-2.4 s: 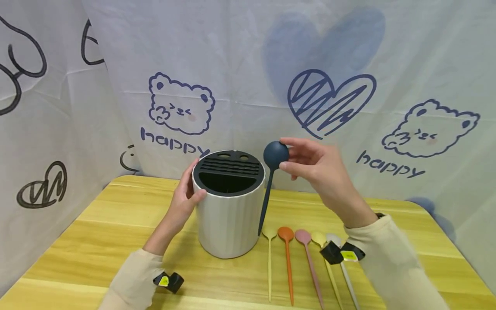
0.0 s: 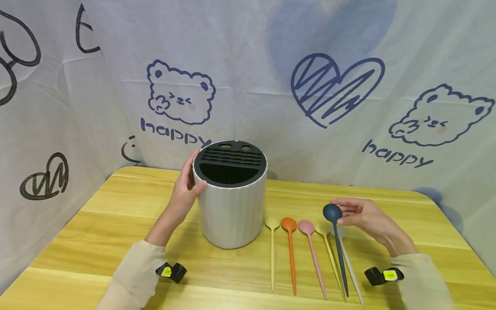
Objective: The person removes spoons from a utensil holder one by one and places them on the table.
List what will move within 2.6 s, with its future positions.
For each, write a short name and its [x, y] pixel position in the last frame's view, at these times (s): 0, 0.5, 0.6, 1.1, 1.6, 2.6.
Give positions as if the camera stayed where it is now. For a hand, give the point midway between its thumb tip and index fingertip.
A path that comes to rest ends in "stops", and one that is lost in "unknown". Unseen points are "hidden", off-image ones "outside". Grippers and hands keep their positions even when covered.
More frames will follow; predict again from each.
dark blue spoon: [339, 249] [364, 252] [366, 255] [365, 258] [364, 260] [363, 263]
right hand: [328, 208] [348, 213] [349, 215] [350, 220] [348, 223] [347, 227]

